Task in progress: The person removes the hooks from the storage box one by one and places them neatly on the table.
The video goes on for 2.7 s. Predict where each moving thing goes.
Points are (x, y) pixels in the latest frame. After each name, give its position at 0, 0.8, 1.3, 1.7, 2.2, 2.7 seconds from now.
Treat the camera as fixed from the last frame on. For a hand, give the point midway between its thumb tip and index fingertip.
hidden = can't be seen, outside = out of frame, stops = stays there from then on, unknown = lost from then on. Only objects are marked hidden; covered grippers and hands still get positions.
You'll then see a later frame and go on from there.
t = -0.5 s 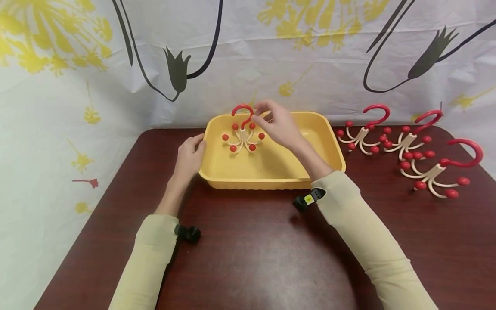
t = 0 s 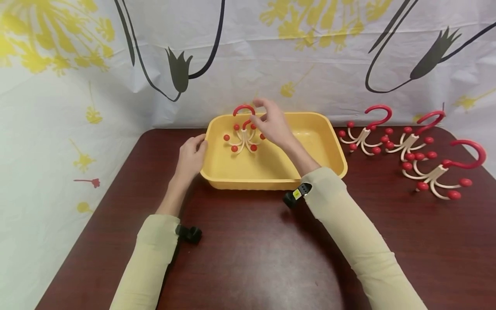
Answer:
red and cream multi-prong hook: (244, 133) (245, 134) (248, 133) (254, 134) (264, 132) hidden
right hand: (255, 110) (252, 117) (256, 116) (262, 115) (276, 112) unknown

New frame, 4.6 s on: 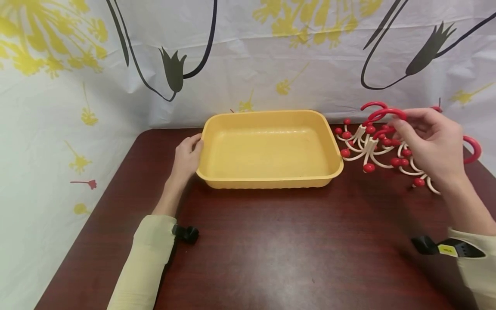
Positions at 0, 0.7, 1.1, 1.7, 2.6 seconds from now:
red and cream multi-prong hook: (371, 142) (374, 155) (371, 158) (371, 160) hidden
right hand: (398, 120) (399, 133) (397, 138) (397, 142) unknown

